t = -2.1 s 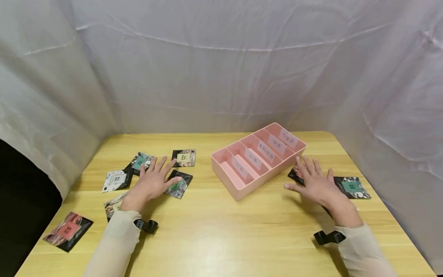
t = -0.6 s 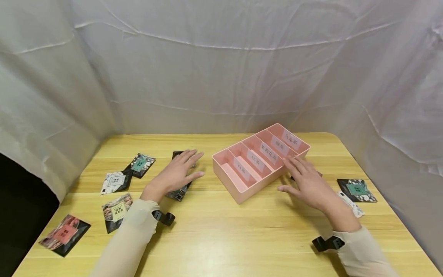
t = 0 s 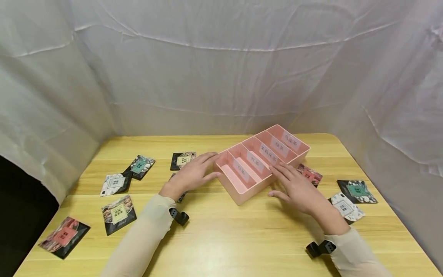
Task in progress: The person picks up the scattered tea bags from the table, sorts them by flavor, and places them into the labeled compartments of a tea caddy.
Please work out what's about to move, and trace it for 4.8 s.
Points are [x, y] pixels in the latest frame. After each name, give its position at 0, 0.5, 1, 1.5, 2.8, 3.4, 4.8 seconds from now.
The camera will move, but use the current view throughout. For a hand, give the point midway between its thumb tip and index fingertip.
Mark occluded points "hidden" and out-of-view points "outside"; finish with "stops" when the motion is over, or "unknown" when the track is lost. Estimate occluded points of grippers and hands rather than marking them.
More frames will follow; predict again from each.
pink compartmented tea caddy: [261, 163] [261, 165] [261, 169] [261, 170] [260, 172] [253, 175] [241, 179]
left hand: [222, 163] [223, 170] [224, 179] [234, 167] [242, 167] [236, 174] [227, 173]

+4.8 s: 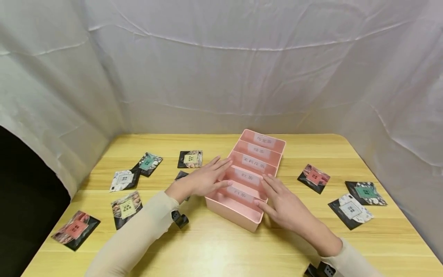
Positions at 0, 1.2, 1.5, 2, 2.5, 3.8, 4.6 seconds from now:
pink compartmented tea caddy: [248, 178] [240, 180] [240, 182] [238, 187] stops
left hand: [233, 171] [220, 188] [219, 191] [218, 194] [222, 182] stops
right hand: [260, 190] [261, 187] [260, 189] [259, 194] [259, 196] [295, 166] [311, 169]

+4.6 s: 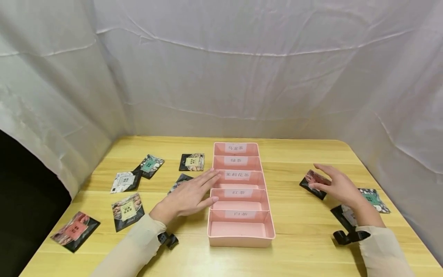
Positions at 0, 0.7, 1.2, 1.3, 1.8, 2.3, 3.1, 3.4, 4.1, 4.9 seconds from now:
red and black tea bag: [315, 183] [315, 183] [316, 183] [316, 183] [316, 182] [317, 181] [317, 179] [317, 178] [314, 172] [299, 170]
right hand: [313, 174] [322, 178] [324, 180] [324, 180] [323, 180] [323, 179] [325, 174] [326, 171] [324, 165] [310, 164]

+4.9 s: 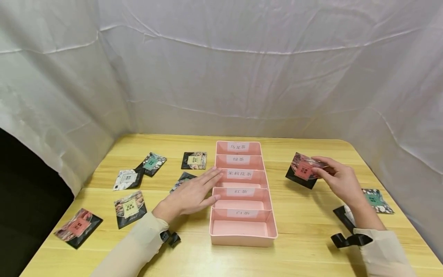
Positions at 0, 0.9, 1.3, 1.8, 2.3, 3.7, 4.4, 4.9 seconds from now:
red and black tea bag: [303, 170] [283, 171] [270, 171] [254, 180] [247, 189] [240, 201] stops
right hand: [313, 163] [295, 164] [281, 164] [264, 172] [254, 181] [245, 193] [255, 186] [268, 184]

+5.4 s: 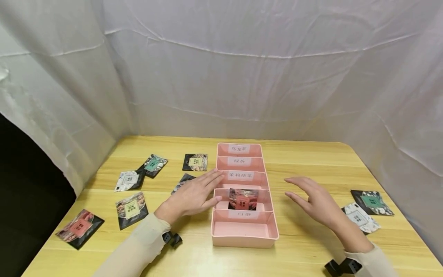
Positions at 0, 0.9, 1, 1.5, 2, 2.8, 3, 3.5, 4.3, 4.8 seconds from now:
white and black tea bag: [359, 219] [359, 219] [359, 219] [359, 219] [359, 219] [353, 217] [351, 217] [350, 212] [345, 207] [341, 203]
right hand: [287, 187] [324, 194] [327, 195] [338, 195] [348, 203] [349, 209] [347, 209] [346, 206] [347, 199] [347, 196]

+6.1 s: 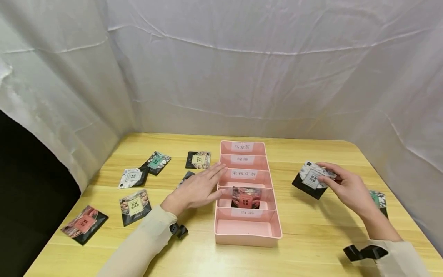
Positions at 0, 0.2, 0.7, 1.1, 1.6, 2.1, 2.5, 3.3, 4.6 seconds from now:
white and black tea bag: [312, 179] [307, 176] [290, 174] [279, 179] [267, 189] [255, 203] [248, 212] [242, 224] [245, 225]
right hand: [318, 171] [313, 168] [297, 167] [285, 172] [272, 182] [260, 195] [251, 204] [243, 218] [254, 208]

